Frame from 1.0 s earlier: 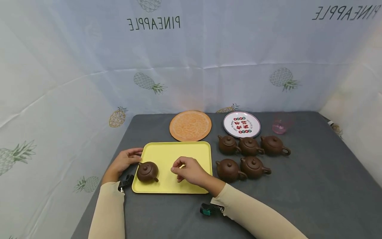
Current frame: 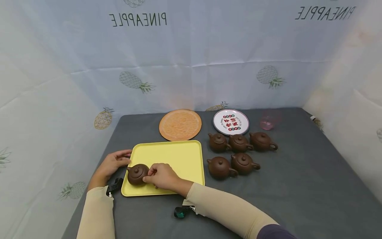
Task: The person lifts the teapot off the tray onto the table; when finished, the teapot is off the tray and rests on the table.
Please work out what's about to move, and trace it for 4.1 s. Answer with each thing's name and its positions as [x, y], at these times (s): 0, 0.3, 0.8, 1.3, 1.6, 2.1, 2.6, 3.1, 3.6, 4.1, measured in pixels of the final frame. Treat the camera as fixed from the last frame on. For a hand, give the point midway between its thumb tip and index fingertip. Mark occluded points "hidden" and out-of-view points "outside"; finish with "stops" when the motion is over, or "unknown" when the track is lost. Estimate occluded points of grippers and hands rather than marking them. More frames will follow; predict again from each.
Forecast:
brown clay teapot: [138, 174] [139, 175] [142, 174] [159, 164] [175, 160] [216, 145] [250, 150] [266, 155] [269, 160] [269, 162]
right hand: [144, 181] [145, 180] [151, 176] [170, 165] [189, 162] [231, 151] [267, 154] [284, 161] [285, 166] [285, 168]

